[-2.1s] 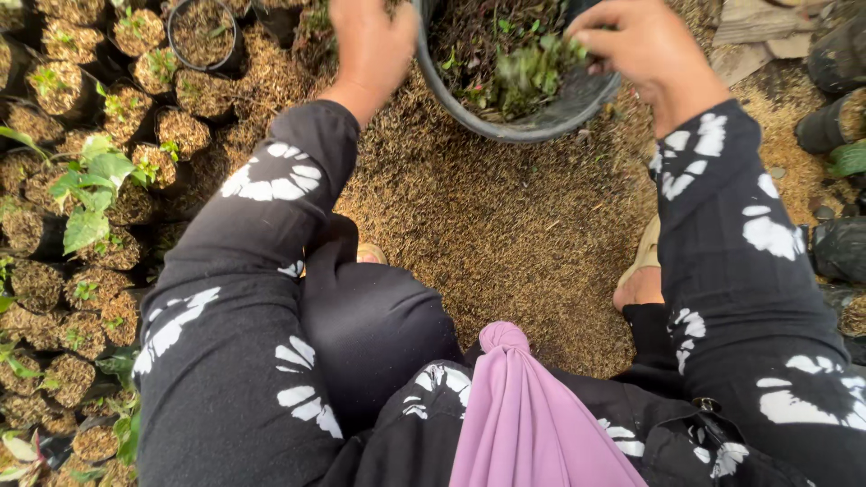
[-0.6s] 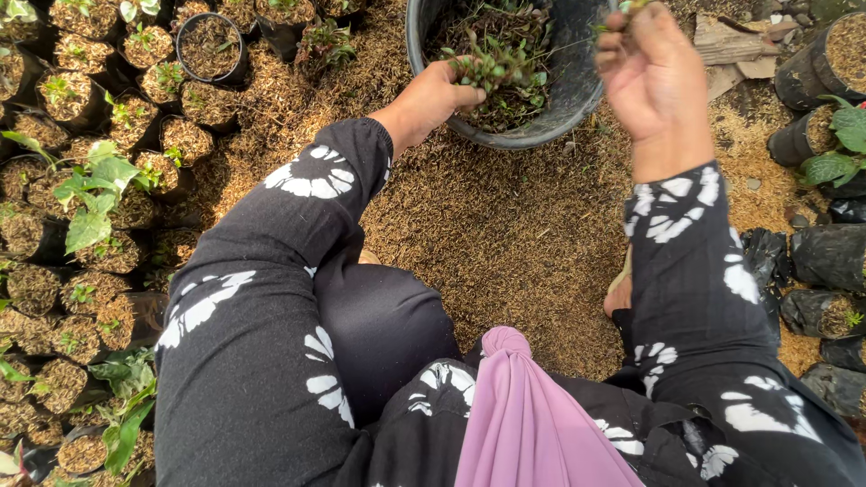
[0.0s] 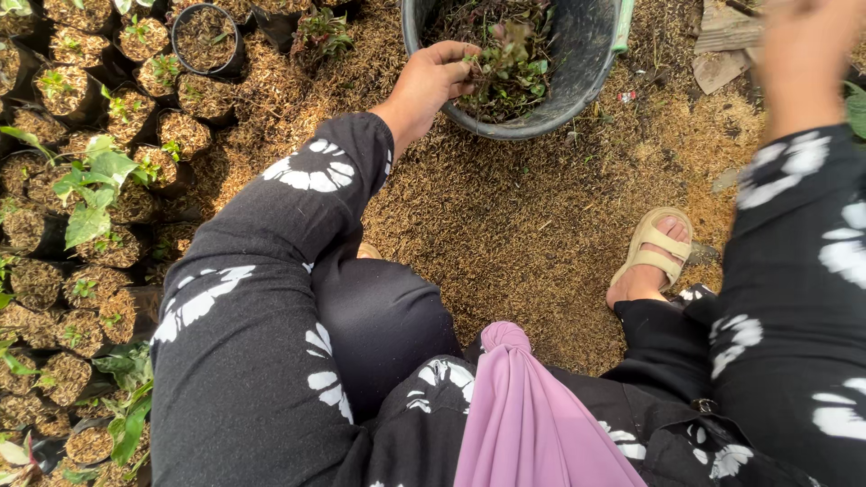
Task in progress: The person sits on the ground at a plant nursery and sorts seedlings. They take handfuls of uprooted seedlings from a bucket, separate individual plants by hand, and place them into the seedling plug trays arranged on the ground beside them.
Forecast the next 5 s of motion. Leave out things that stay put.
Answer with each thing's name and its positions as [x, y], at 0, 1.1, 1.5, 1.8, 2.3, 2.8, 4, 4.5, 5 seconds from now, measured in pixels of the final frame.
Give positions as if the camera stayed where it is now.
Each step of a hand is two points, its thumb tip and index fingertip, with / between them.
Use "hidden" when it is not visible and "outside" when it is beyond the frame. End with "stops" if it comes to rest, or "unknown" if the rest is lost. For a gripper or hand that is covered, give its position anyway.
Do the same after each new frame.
bunch of green leafy seedlings: [502, 57] [503, 26] [519, 58] [538, 53] [521, 56] [513, 62] [511, 67] [513, 63] [508, 58]
left hand: [468, 67]/[481, 56] [480, 62]/[484, 36] [507, 81]/[516, 66] [512, 84]/[518, 65] [509, 73]/[513, 60] [508, 79]/[507, 68] [508, 78]/[508, 70] [509, 70]/[507, 55] [504, 70]/[505, 71]
right hand: [756, 7]/outside [596, 80]/[611, 47] [531, 78]/[531, 65] [535, 80]/[538, 60] [523, 86]/[523, 75] [517, 90]/[516, 77] [515, 87]/[519, 79] [520, 78]/[520, 67] [514, 81]/[515, 67]

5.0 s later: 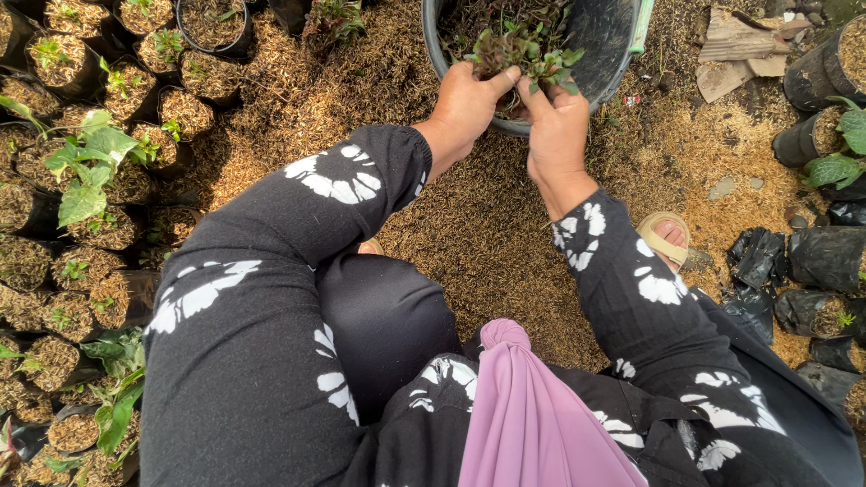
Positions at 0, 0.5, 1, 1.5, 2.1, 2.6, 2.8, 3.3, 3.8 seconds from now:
bunch of green leafy seedlings: [521, 60] [467, 34] [479, 34] [467, 36] [534, 77] [530, 83] [528, 81] [593, 85] [425, 91]
left hand: [516, 71]/[517, 71] [483, 37]/[485, 38] [496, 49]/[490, 43] [487, 58]/[483, 48] [513, 91]/[509, 89] [511, 88]/[507, 97] [509, 84]/[511, 95] [452, 73]/[453, 81] [431, 108]/[441, 97]
right hand: [526, 83]/[527, 69] [547, 75]/[542, 77] [519, 86]/[526, 71] [553, 85]/[554, 82] [530, 98]/[529, 83] [514, 99]/[517, 87] [522, 94]/[525, 84] [568, 76]/[573, 72] [435, 116]/[437, 83]

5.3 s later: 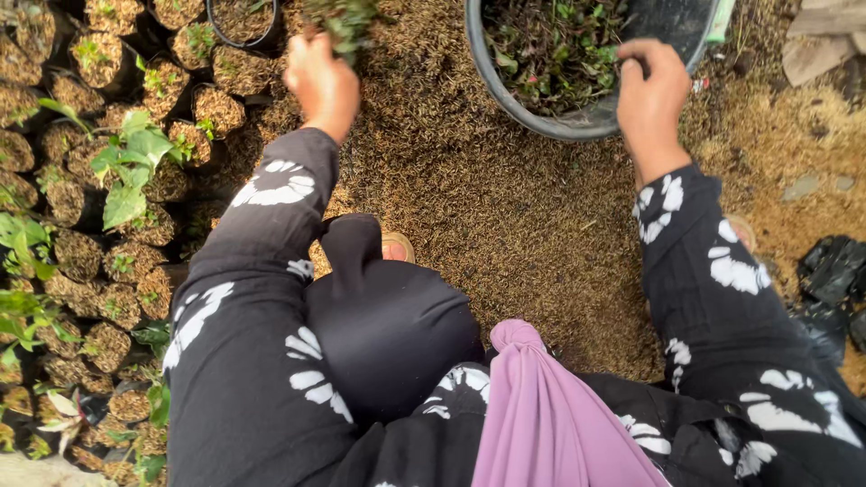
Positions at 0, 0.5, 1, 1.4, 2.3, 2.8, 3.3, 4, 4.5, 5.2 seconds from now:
bunch of green leafy seedlings: [341, 24] [331, 10] stops
bunch of reddish-green seedlings with roots: hidden hidden outside [640, 35] outside outside outside outside outside outside
left hand: [339, 61]/[336, 48] [328, 73]/[311, 20] outside [616, 54]/[620, 5] [579, 16]/[591, 10] [585, 15]/[584, 3] [604, 26]/outside outside outside [594, 6]/[594, 1]
right hand: [630, 63]/[623, 53] outside outside [666, 20]/[660, 0] [616, 29]/outside [653, 23]/outside [639, 9]/outside [644, 6]/outside outside [624, 14]/outside

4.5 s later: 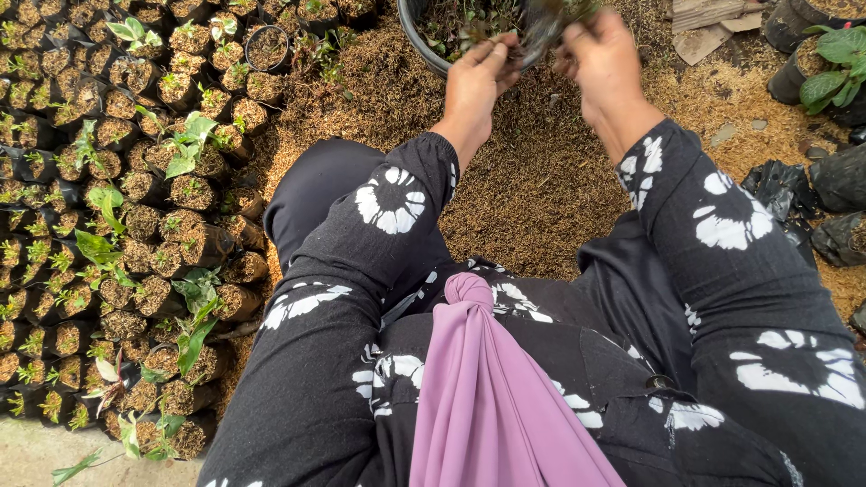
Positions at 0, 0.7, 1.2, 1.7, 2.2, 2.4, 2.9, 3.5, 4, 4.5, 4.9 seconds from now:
bunch of reddish-green seedlings with roots: [555, 19] [519, 32] [523, 33] [520, 32] [512, 34] [512, 33] [511, 33] [499, 35] [475, 27] [489, 34] [530, 38]
left hand: [501, 47]/[513, 38] [517, 54]/[519, 53] [513, 55]/[517, 48] [515, 54]/[516, 50] [513, 49]/[520, 46] [517, 53]/[520, 50] [509, 52]/[505, 51] [497, 48]/[498, 50] [480, 26]/[482, 19] [500, 42]/[504, 40] [510, 55]/[517, 45]
right hand: [570, 31]/[568, 18] [535, 53]/[545, 37] [534, 49]/[532, 41] [554, 37]/[551, 30] [536, 43]/[531, 37] [537, 46]/[534, 34] [522, 54]/[520, 40] [510, 64]/[516, 59] [538, 53]/[535, 50] [538, 49]/[536, 45] [542, 43]/[544, 38]

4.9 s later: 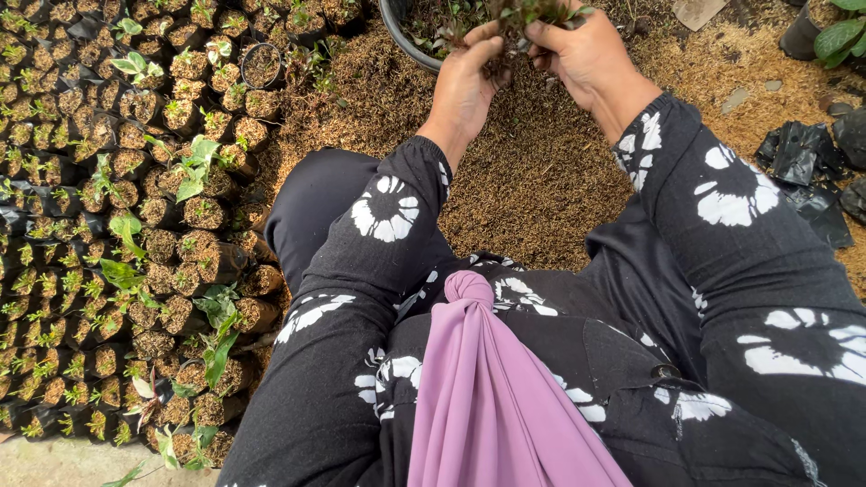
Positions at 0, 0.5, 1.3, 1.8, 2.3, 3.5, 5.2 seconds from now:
bunch of reddish-green seedlings with roots: [517, 22] [517, 21] [511, 27] [498, 23] [520, 27] [550, 41] [326, 111]
left hand: [499, 42]/[505, 31] [492, 31]/[501, 28] [508, 44]/[502, 31] [490, 37]/[487, 27] [503, 43]/[505, 34] [546, 46]/[555, 47] [324, 114]/[319, 113]
right hand: [529, 26]/[530, 21] [531, 29]/[530, 21] [524, 33]/[523, 26] [523, 36]/[523, 30] [529, 30]/[529, 26] [554, 68]/[554, 63] outside

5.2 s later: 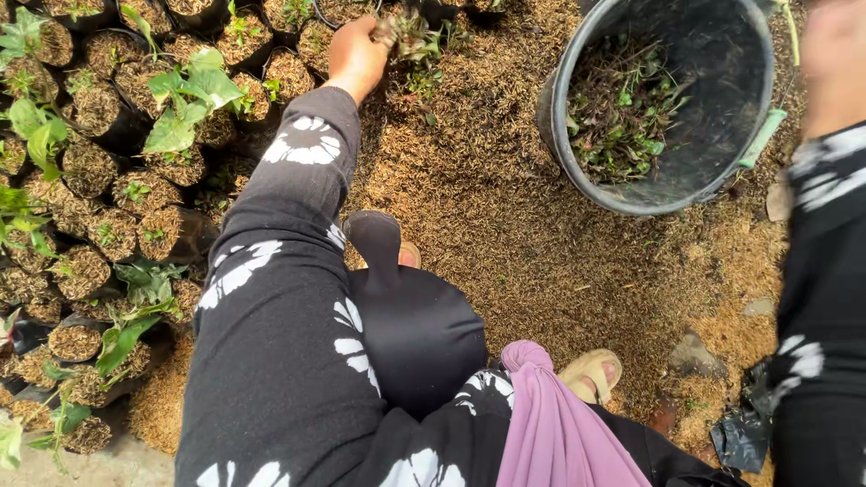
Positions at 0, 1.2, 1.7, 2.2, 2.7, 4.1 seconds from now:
bunch of reddish-green seedlings with roots: [395, 30] [476, 45] [464, 36] [417, 40] hidden [479, 71]
left hand: [392, 33]/[385, 25] [466, 48]/[471, 41] [457, 49]/[461, 45] [413, 38]/[418, 41] [434, 34]/[421, 36] [466, 78]/[470, 73]
right hand: outside [490, 87]/[494, 93] [493, 76]/[511, 37] [645, 13]/[640, 12] [533, 85]/[525, 86] [487, 97]/[490, 72]

